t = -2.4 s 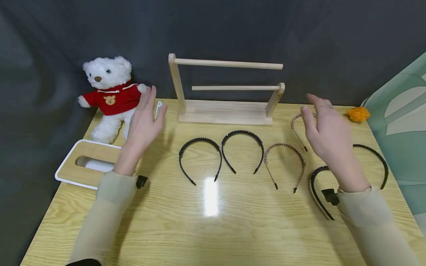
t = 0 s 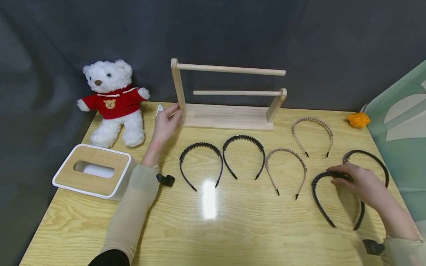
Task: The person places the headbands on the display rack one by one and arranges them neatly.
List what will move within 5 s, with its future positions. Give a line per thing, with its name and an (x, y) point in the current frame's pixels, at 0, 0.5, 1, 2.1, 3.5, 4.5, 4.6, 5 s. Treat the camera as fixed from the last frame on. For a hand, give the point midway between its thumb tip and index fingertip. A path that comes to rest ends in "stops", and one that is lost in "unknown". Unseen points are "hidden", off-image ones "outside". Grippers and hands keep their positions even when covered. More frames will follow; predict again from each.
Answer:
dark navy toothed headband: (335, 174) (334, 174) (334, 172) (335, 173) (346, 172) (353, 156) (353, 153) (350, 146)
right hand: (335, 177) (335, 176) (335, 176) (337, 176) (350, 173) (367, 158) (368, 156) (361, 150)

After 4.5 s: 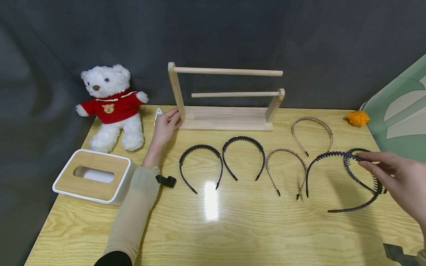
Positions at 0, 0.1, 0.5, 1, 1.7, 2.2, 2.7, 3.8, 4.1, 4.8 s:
dark navy toothed headband: (351, 156) (351, 153) (348, 146) (339, 136) (329, 115) (323, 106) (321, 95) (312, 76) (308, 71) (298, 65)
right hand: (367, 157) (367, 155) (361, 149) (352, 138) (339, 120) (334, 109) (334, 98) (324, 75) (320, 70) (307, 63)

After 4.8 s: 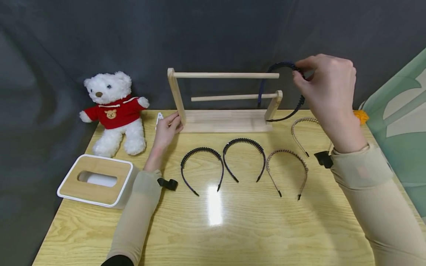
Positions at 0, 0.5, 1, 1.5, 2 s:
dark navy toothed headband: (294, 67) (280, 66) (264, 66) (247, 67) (232, 66)
right hand: (302, 65) (286, 65) (269, 66) (253, 65) (240, 64)

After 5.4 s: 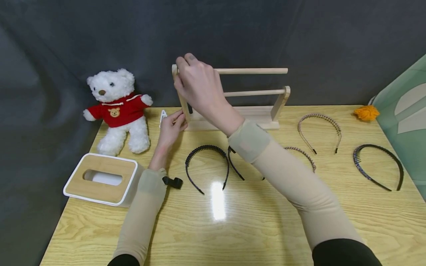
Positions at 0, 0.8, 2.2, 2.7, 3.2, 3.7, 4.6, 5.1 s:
right hand: (185, 72) (193, 64) (289, 79) (323, 93) (347, 113) (367, 128) (380, 144) (379, 147)

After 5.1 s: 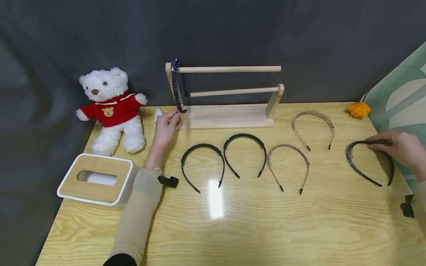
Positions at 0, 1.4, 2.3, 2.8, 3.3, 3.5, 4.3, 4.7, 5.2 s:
black headband with blue rhinestones: (359, 142) (360, 142) hidden hidden (380, 123) (377, 114) (354, 98) (353, 95) (338, 84)

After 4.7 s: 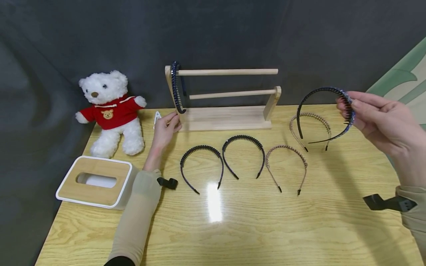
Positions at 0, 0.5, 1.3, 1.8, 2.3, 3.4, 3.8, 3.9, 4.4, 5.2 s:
black headband with blue rhinestones: (344, 95) (332, 84) (312, 70) (303, 64) (291, 59) (257, 57) (239, 58) (233, 58) (219, 60) (197, 67)
right hand: (353, 100) (342, 91) (320, 74) (310, 69) (297, 65) (264, 64) (245, 64) (240, 64) (225, 65) (203, 72)

